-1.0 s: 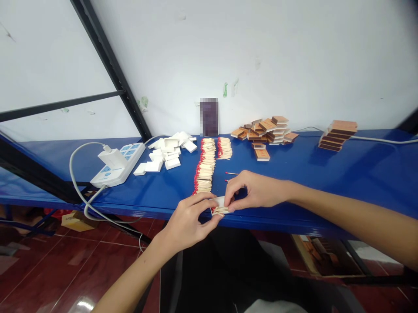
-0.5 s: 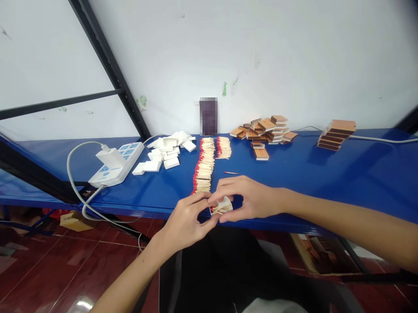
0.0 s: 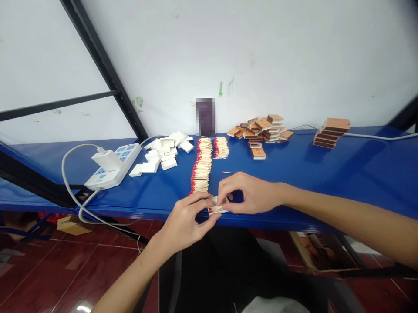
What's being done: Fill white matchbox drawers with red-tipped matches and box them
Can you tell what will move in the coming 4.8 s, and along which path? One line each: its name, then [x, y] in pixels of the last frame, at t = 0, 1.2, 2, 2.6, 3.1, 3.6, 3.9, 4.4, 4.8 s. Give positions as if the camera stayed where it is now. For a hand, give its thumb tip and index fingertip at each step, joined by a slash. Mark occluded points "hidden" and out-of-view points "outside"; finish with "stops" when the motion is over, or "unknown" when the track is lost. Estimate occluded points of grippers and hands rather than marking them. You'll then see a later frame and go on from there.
single red-tipped match: [229, 172] [228, 172] [221, 194] [220, 207] stops
left hand: [218, 214]/[218, 207] [217, 213]/[218, 210] [216, 214]/[212, 199] [218, 213]/[217, 208] [217, 211]/[212, 203] [217, 210]/[216, 206] stops
right hand: [225, 209]/[220, 211] [231, 172]/[231, 171] [228, 198]/[231, 198] [227, 184]/[230, 182] [222, 199]/[224, 201] [229, 163]/[223, 160] [222, 159]/[222, 160] [227, 162]/[228, 165] [225, 163]/[225, 165]

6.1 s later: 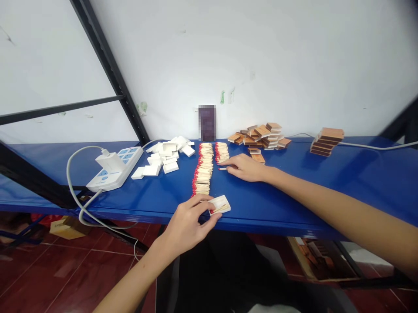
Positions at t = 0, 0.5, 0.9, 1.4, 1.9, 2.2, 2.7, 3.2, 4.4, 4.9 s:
right hand: [228, 168]/[218, 166] [226, 168]/[219, 166] [227, 167]/[219, 165] [226, 165]/[221, 167] [224, 166]/[226, 169] [223, 162]/[226, 166] [224, 163]/[224, 166] [223, 165]/[224, 167] [226, 163]/[223, 166] [229, 163]/[222, 164]

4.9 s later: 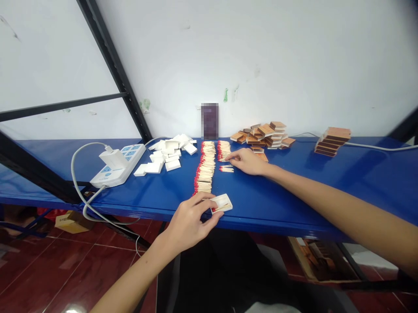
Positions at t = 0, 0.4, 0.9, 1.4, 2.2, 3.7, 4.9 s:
small bunch of red-tipped matches: [227, 169] [227, 169] [227, 169] [227, 169] [232, 175] [226, 186] [219, 206]
left hand: [220, 213]/[219, 210] [219, 213]/[219, 211] [220, 213]/[219, 210] [219, 213]/[219, 211] [220, 214]/[220, 210] [219, 213]/[215, 182] [220, 213]/[213, 210]
right hand: [232, 161]/[225, 162] [231, 162]/[225, 163] [227, 162]/[227, 165] [226, 165]/[228, 169] [238, 175]/[236, 178] [229, 188]/[239, 191] [225, 203]/[223, 207]

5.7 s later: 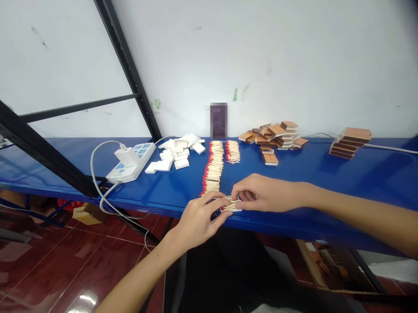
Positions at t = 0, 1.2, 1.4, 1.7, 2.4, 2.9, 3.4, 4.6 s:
right hand: [236, 209]/[238, 209] [234, 204]/[237, 205] [235, 201]/[237, 203] [234, 192]/[238, 195] [236, 164]/[236, 167] [241, 166]/[241, 168] [238, 169]/[237, 170] [239, 161]/[234, 162]

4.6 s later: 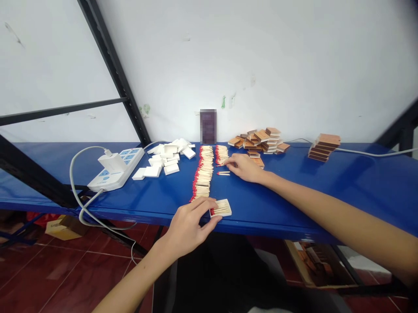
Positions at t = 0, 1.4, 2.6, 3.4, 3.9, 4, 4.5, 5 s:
small bunch of red-tipped matches: [224, 173] [224, 173] [224, 173] [224, 173] [224, 175] [225, 176] [231, 184] [231, 183]
right hand: [229, 165]/[224, 167] [231, 166]/[225, 167] [230, 168]/[225, 170] [235, 171]/[233, 174] [225, 175]/[226, 177] [226, 176]/[229, 179] [231, 185]/[237, 190] [238, 186]/[239, 187]

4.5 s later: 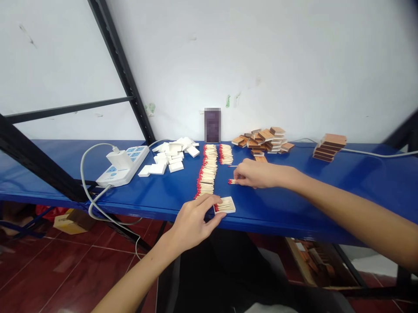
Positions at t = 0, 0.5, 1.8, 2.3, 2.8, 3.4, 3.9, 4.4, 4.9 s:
small bunch of red-tipped matches: [235, 182] [235, 181] [233, 181] [223, 193] [222, 201] [224, 204] stops
single red-tipped match: hidden hidden hidden [246, 203] [246, 203] [237, 194] [241, 194] hidden hidden
left hand: [224, 213]/[224, 205] [223, 213]/[223, 200] [223, 213]/[222, 198] [222, 212]/[217, 195] [222, 211]/[220, 197] [222, 212]/[222, 199] [223, 212]/[221, 196] [223, 212]/[222, 205] [224, 212]/[224, 205]
right hand: [235, 183]/[241, 188] [242, 184]/[243, 185] [239, 187]/[244, 186] [232, 198]/[234, 197] [226, 207]/[232, 206] [240, 194]/[241, 197] [243, 195]/[239, 197] [230, 208]/[231, 209] [226, 208]/[229, 208]

